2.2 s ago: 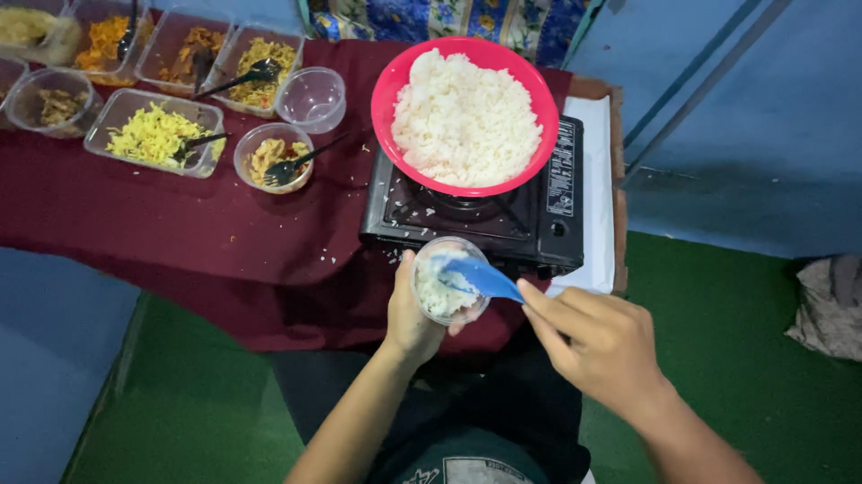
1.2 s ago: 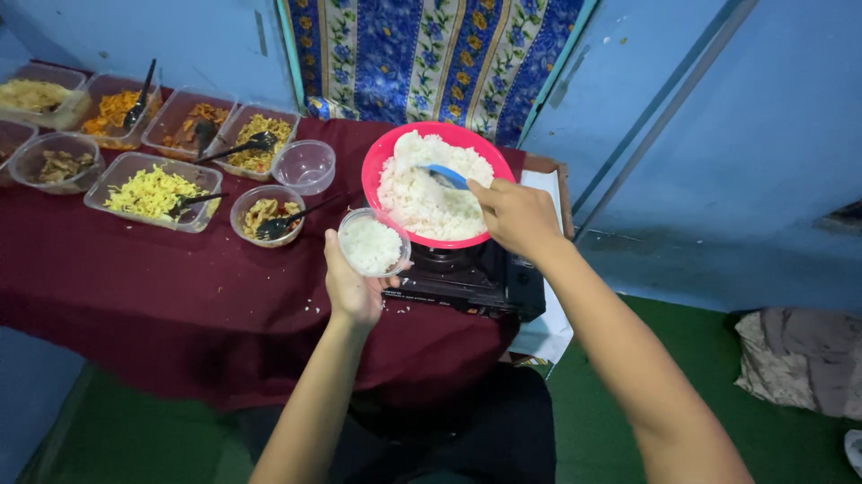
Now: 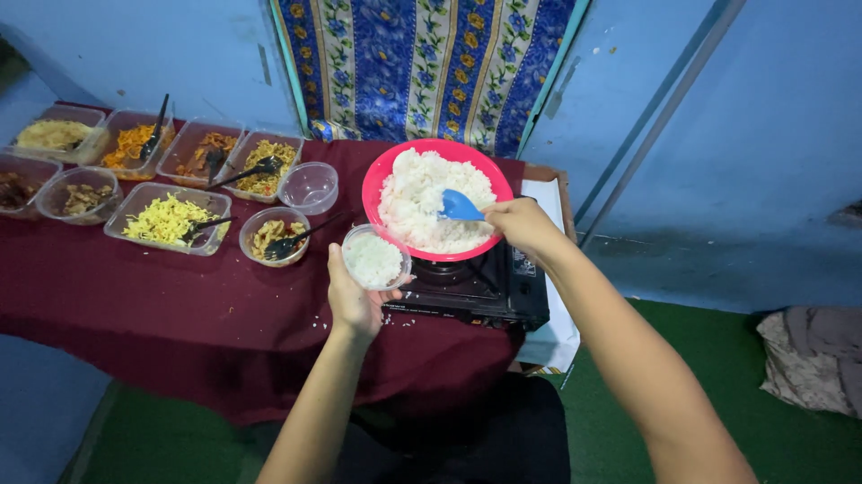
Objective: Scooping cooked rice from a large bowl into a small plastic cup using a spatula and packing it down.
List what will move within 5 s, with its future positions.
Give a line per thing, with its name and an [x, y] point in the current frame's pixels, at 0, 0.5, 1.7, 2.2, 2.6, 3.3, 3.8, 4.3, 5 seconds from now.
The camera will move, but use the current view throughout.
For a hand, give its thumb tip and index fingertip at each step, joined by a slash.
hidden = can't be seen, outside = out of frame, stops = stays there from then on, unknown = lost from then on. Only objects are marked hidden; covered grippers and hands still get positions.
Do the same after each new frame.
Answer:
small clear plastic cup of rice: [376, 258] [382, 266] [407, 322] [417, 331] [418, 351] [443, 329] [446, 333] [454, 341] [431, 347]
blue plastic rice spatula: [465, 208] [478, 211] [439, 298] [454, 312] [455, 348] [485, 329] [488, 339] [493, 348] [463, 354]
left hand: [331, 244]/[380, 246] [342, 254]/[380, 255] [369, 299]/[414, 301] [383, 310]/[433, 316] [381, 327]/[422, 321] [418, 311]/[454, 299] [409, 308]/[458, 304] [418, 311]/[470, 313] [395, 319]/[443, 322]
right hand: [484, 216]/[478, 212] [507, 227]/[503, 217] [485, 326]/[466, 310] [499, 337]/[482, 321] [498, 375]/[485, 349] [533, 367]/[518, 331] [527, 373]/[518, 343] [531, 377]/[524, 352] [502, 378]/[492, 353]

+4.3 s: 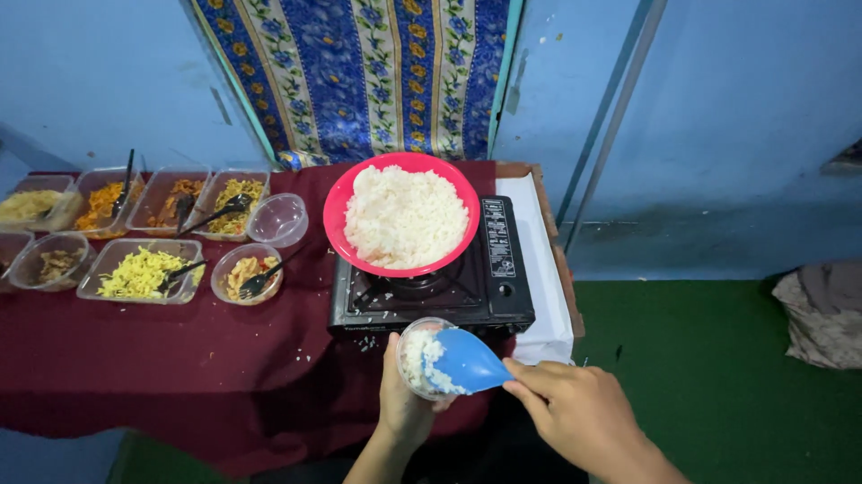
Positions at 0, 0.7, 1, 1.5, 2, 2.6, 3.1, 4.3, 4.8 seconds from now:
small clear plastic cup of rice: [434, 360] [413, 369] [410, 363] [410, 371] [409, 378] [413, 380] [416, 378] [412, 375] [401, 372]
blue plastic rice spatula: [471, 363] [440, 374] [442, 369] [435, 356] [445, 369] [437, 367] [442, 371] [438, 360] [438, 367]
left hand: [394, 335]/[447, 329] [372, 346]/[423, 341] [373, 347]/[412, 348] [368, 350]/[409, 330] [371, 356]/[415, 349] [372, 358]/[416, 343] [376, 356]/[423, 348] [370, 353]/[413, 340] [362, 351]/[408, 345]
right hand: [513, 388]/[504, 362] [482, 394]/[471, 369] [485, 394]/[474, 368] [483, 377]/[470, 354] [496, 386]/[477, 361] [488, 388]/[471, 362] [493, 387]/[475, 363] [489, 378]/[472, 353] [489, 384]/[470, 359]

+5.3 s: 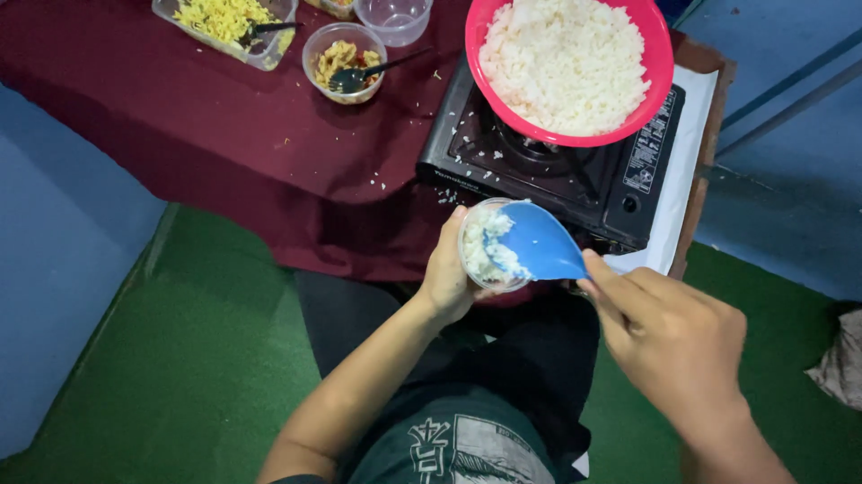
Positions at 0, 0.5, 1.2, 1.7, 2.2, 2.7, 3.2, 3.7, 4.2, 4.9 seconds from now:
blue plastic rice spatula: [541, 245] [540, 250] [560, 235] [555, 253] [546, 256] [533, 254] [542, 243] [539, 253] [528, 259] [529, 247]
left hand: [462, 205]/[516, 214] [466, 208]/[521, 214] [466, 208]/[530, 232] [468, 208]/[519, 214] [468, 211]/[520, 221] [464, 210]/[508, 206] [467, 214]/[495, 204] [458, 212]/[497, 206] [448, 217]/[500, 215] [448, 211]/[493, 211]
right hand: [593, 278]/[585, 256] [589, 290]/[585, 258] [606, 279]/[610, 250] [614, 295]/[604, 266] [596, 292]/[590, 266] [582, 289]/[577, 260] [587, 283]/[586, 262] [585, 294]/[582, 269] [575, 297]/[564, 277] [574, 281]/[562, 266]

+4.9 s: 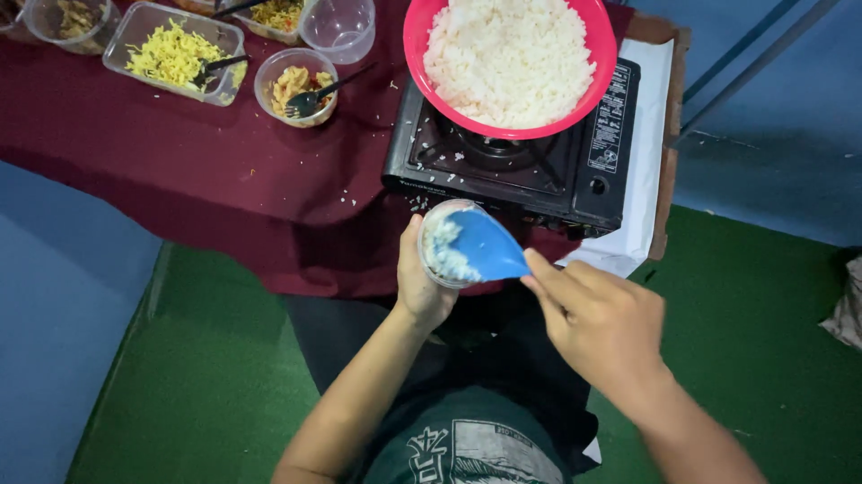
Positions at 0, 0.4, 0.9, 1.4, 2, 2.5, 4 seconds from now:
blue plastic rice spatula: [488, 247] [489, 250] [499, 242] [501, 254] [509, 231] [510, 228] [487, 248]
left hand: [414, 220]/[458, 214] [416, 217]/[457, 213] [419, 222]/[460, 213] [420, 222]/[478, 218] [421, 216]/[481, 214] [418, 216]/[477, 214] [412, 219]/[457, 207]
right hand: [536, 275]/[523, 262] [541, 277]/[525, 259] [548, 275]/[539, 251] [550, 288]/[545, 260] [557, 264]/[553, 240] [558, 259]/[553, 241] [529, 282]/[520, 258]

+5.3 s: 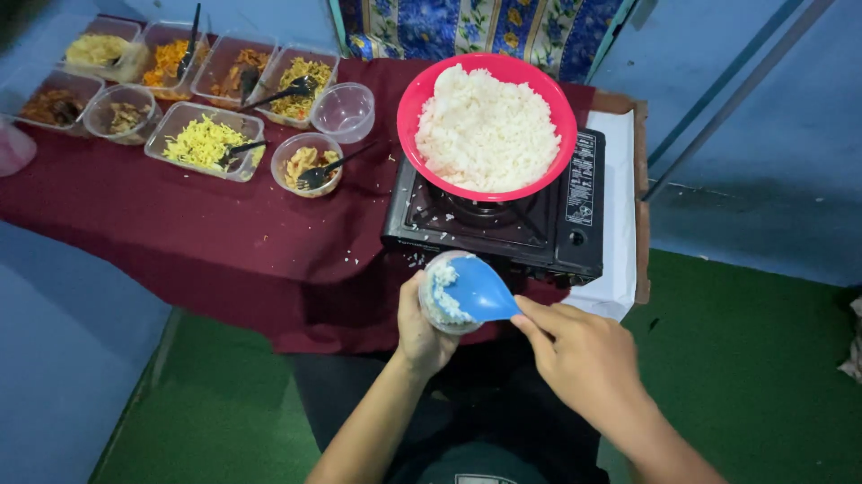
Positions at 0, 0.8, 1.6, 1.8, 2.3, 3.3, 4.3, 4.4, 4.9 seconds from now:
blue plastic rice spatula: [481, 292] [479, 292] [480, 297] [487, 285] [489, 295] [474, 299] stops
left hand: [420, 272]/[463, 260] [415, 262]/[471, 272] [418, 261]/[467, 275] [422, 259]/[466, 277] [418, 264]/[472, 270] [419, 267]/[461, 290] [416, 278]/[447, 260] [411, 278]/[451, 257] [409, 275]/[461, 269]
right hand: [522, 322]/[517, 299] [516, 317]/[510, 299] [522, 320]/[511, 299] [534, 317]/[530, 292] [536, 321]/[530, 300] [521, 317]/[507, 302] [520, 330]/[513, 310] [507, 336]/[500, 318] [509, 330]/[505, 312]

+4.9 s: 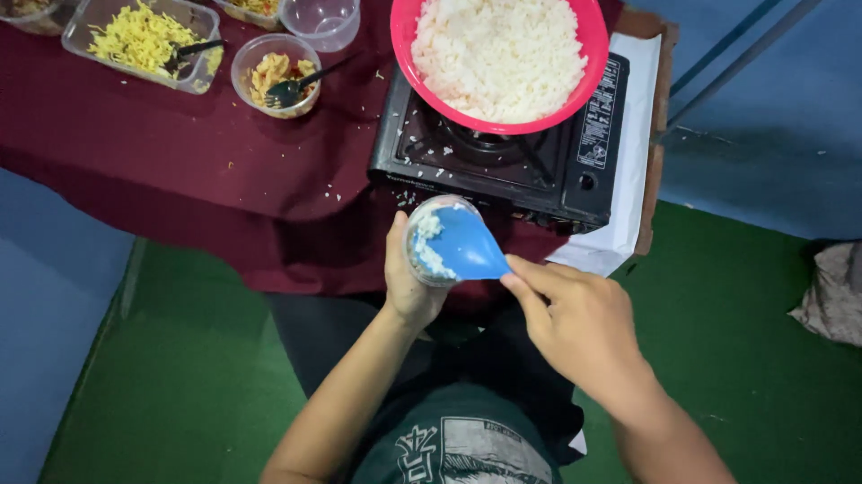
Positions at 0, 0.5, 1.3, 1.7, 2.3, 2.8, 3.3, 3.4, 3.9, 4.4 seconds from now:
blue plastic rice spatula: [469, 246] [476, 246] [476, 242] [476, 245] [495, 231] [480, 255] [476, 254] [480, 250] [480, 243] [492, 239]
left hand: [400, 214]/[458, 209] [395, 216]/[454, 207] [402, 215]/[445, 195] [405, 223]/[444, 210] [398, 215]/[446, 199] [397, 216]/[445, 206] [402, 215]/[449, 211] [401, 220]/[444, 216] [397, 219]/[450, 210] [397, 205]/[455, 225]
right hand: [512, 281]/[508, 260] [522, 280]/[516, 258] [515, 276]/[505, 255] [522, 273]/[507, 256] [543, 267]/[531, 243] [526, 281]/[510, 270] [517, 282]/[505, 267] [522, 282]/[510, 263] [521, 275]/[513, 255] [539, 273]/[524, 252]

